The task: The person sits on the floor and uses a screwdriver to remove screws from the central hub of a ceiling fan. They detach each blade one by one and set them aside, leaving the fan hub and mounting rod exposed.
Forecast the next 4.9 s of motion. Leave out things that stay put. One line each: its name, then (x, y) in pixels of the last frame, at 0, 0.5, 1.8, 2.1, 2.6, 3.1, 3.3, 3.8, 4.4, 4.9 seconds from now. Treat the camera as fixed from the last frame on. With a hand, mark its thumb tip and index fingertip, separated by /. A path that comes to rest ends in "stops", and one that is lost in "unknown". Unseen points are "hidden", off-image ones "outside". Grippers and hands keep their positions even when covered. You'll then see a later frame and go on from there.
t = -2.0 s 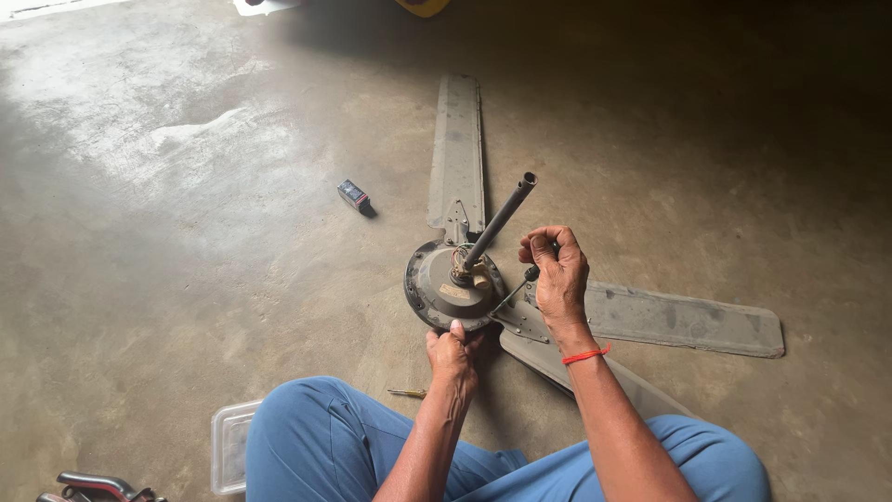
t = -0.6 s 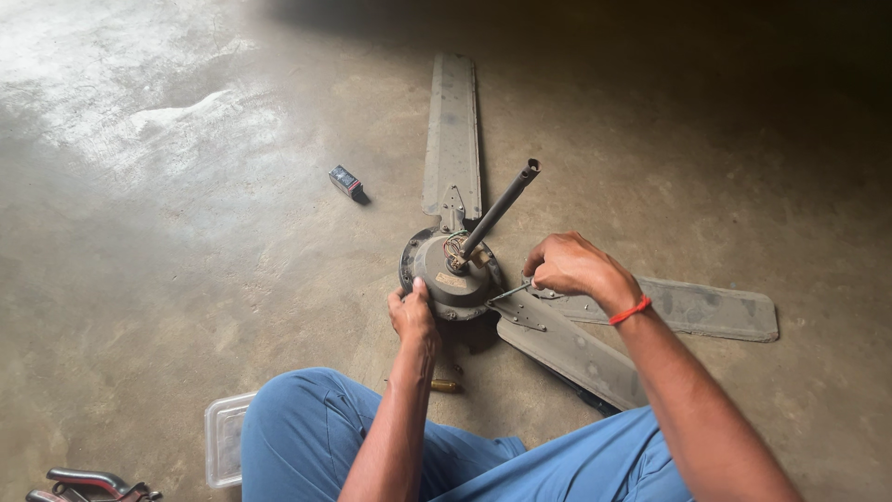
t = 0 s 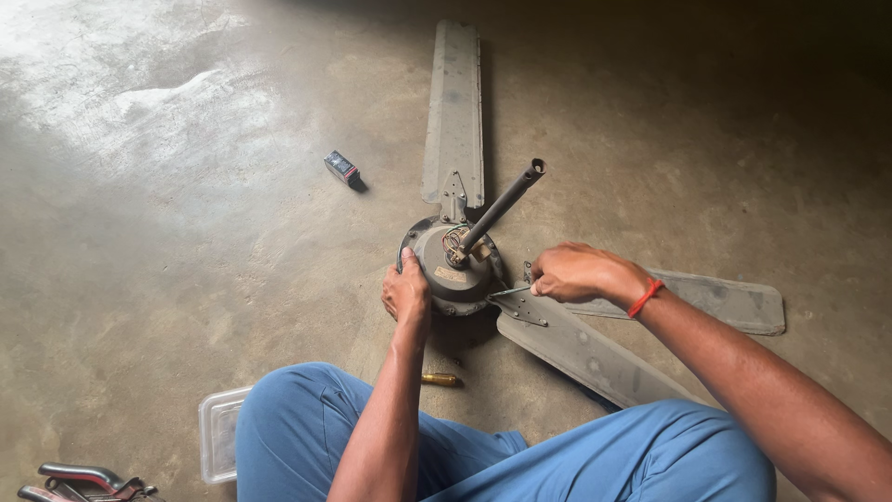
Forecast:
gray ceiling fan with mounting rod: (453, 266) (452, 266) (457, 258) (458, 255) (462, 250) (460, 253) (461, 257) (456, 267) (453, 266) (460, 261)
black-handled screwdriver: (527, 287) (525, 297) (524, 297) (535, 289) (535, 288) (531, 292) (530, 294) (504, 296) (502, 290) (526, 272)
left hand: (404, 251)/(399, 269) (408, 248)/(401, 256) (405, 236)/(408, 249) (404, 235)/(409, 249) (406, 231)/(411, 244) (407, 233)/(413, 248) (408, 235)/(413, 249) (405, 246)/(408, 256) (405, 244)/(408, 258) (429, 268)/(399, 254)
right hand: (532, 290)/(539, 287) (538, 302)/(548, 302) (546, 304)/(553, 306) (545, 289)/(550, 303) (555, 291)/(550, 301) (559, 294)/(561, 301) (555, 299)/(557, 302) (528, 298)/(532, 294) (510, 281)/(506, 271) (521, 258)/(529, 241)

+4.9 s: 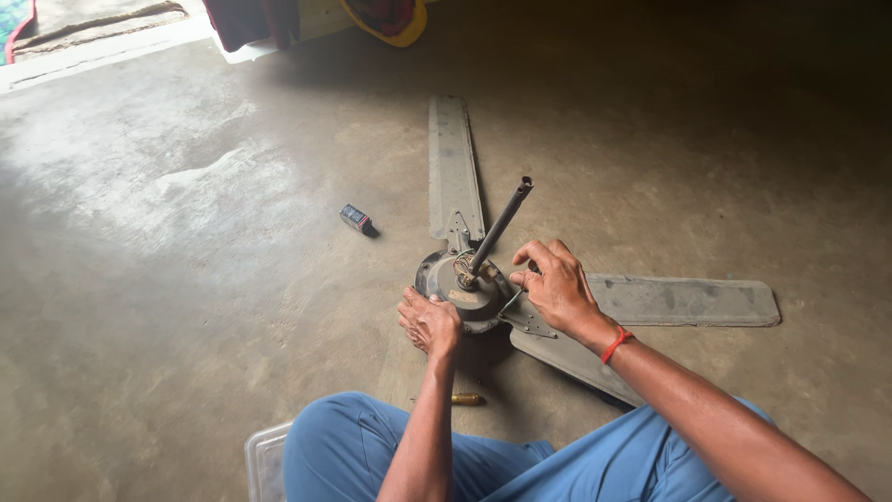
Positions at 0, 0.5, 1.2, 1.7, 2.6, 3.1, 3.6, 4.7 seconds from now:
black-handled screwdriver: (520, 289) (525, 277) (520, 276) (525, 274) (523, 272) (533, 280) (531, 280) (545, 274)
left hand: (436, 299)/(408, 290) (453, 316)/(427, 290) (488, 326)/(492, 301) (491, 328)/(493, 302) (496, 326)/(497, 305) (497, 321)/(499, 311) (499, 318)/(498, 308) (501, 314)/(501, 302)
right hand: (514, 276)/(519, 261) (519, 261)/(519, 237) (526, 260)/(514, 238) (531, 255)/(522, 229) (529, 247)/(520, 227) (533, 253)/(529, 234) (533, 264)/(532, 234) (546, 259)/(546, 238)

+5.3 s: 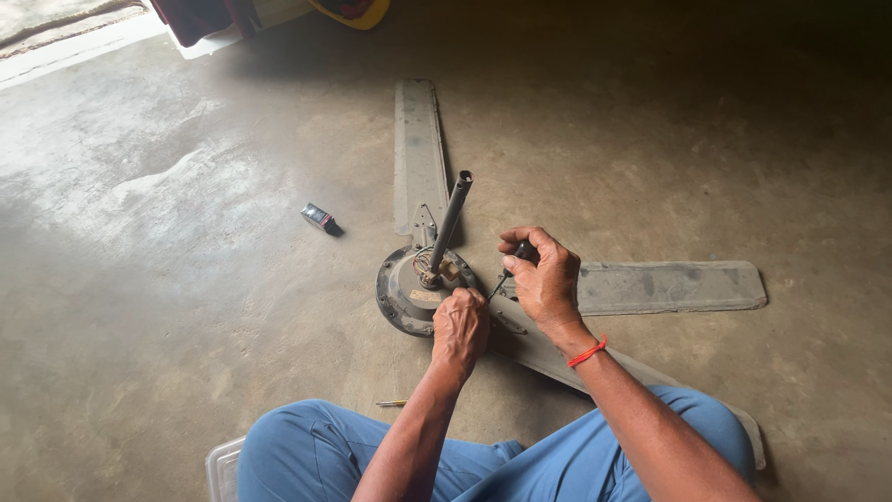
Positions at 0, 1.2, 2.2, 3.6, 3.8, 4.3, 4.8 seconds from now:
black-handled screwdriver: (506, 273) (493, 272) (486, 291) (484, 296) (481, 297) (479, 293) (491, 288)
left hand: (471, 306)/(467, 303) (426, 329)/(404, 317) (450, 249)/(438, 233) (397, 289)/(352, 286) (398, 288)/(371, 294) (377, 287)/(380, 288) (376, 283)/(386, 287)
right hand: (504, 257)/(504, 237) (494, 258)/(495, 239) (504, 282)/(492, 288) (505, 287)/(513, 289) (506, 291)/(513, 293) (495, 294)/(504, 295) (505, 292)/(503, 292)

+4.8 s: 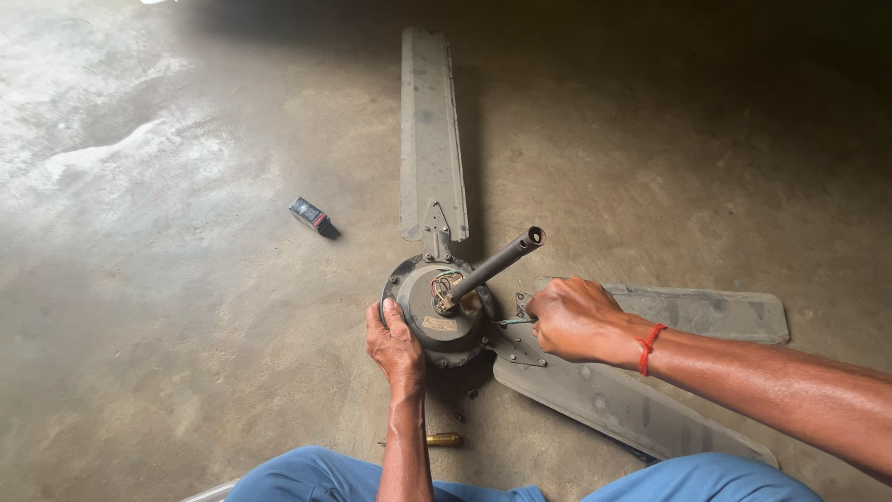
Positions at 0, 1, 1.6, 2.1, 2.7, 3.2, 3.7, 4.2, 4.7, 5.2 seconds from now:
black-handled screwdriver: (527, 321) (514, 321) (524, 318) (517, 320) (519, 309) (513, 298) (521, 290) (529, 295) stops
left hand: (387, 302)/(395, 305) (387, 303)/(398, 308) (388, 307)/(395, 313) (385, 307)/(394, 313) (384, 305)/(392, 311) (383, 304)/(390, 309) (384, 303)/(387, 308) (386, 305)/(389, 313) (390, 309)/(385, 309) (397, 320)/(375, 306)
right hand: (545, 328)/(539, 326) (548, 328)/(549, 330) (515, 294)/(535, 295) (527, 313)/(537, 311) (494, 274)/(531, 265) (509, 272)/(514, 263) (528, 269)/(518, 244) (539, 270)/(531, 253) (531, 281)/(532, 255) (533, 277)/(528, 265)

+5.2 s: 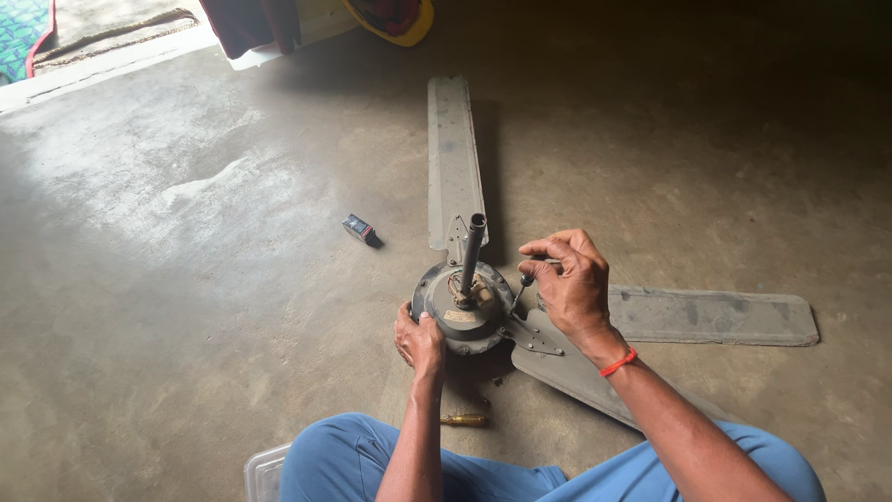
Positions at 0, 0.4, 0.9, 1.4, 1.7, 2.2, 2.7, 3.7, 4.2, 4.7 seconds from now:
black-handled screwdriver: (525, 280) (527, 280) (525, 283) (527, 286) (537, 284) (540, 276) (544, 275) (556, 275) (554, 364) (552, 470)
left hand: (425, 315)/(406, 304) (429, 320)/(405, 306) (432, 328)/(407, 312) (436, 336)/(400, 322) (442, 342)/(406, 328) (486, 344)/(481, 322) (507, 341)/(497, 315) (504, 335)/(498, 321) stops
right hand: (528, 260)/(522, 248) (536, 264)/(525, 247) (521, 265)/(518, 253) (524, 269)/(520, 258) (526, 263)/(528, 258) (522, 261)/(524, 244) (531, 265)/(523, 251) (537, 267)/(531, 265) (513, 317)/(508, 306) (508, 311)/(508, 306)

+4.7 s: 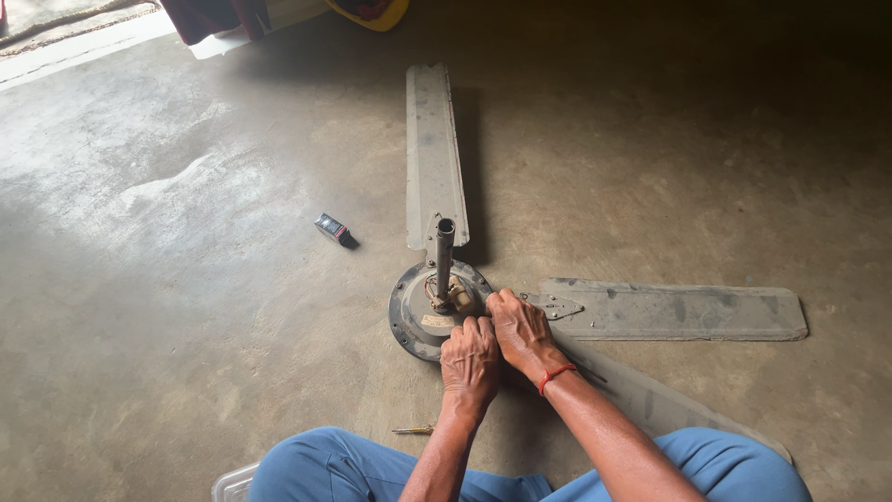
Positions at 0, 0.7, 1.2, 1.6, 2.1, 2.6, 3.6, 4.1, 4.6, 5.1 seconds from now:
small metal screw: hidden hidden hidden (467, 356) (452, 380) (445, 382) hidden hidden hidden hidden
left hand: (485, 339)/(484, 330) (481, 336)/(480, 325) (477, 332)/(476, 324) (442, 353)/(443, 357) (450, 385)/(451, 370) (444, 374)/(443, 365) (429, 393)/(436, 386) (431, 394)/(438, 388) (429, 380)/(432, 380) (449, 399)/(451, 401)
right hand: (495, 313)/(495, 308) (498, 303)/(498, 301) (514, 326)/(515, 324) (477, 358)/(478, 353) (458, 383)/(457, 374) (451, 391)/(451, 381) (486, 391)/(485, 388) (486, 392)/(482, 390) (476, 406)/(469, 399) (476, 418)/(474, 406)

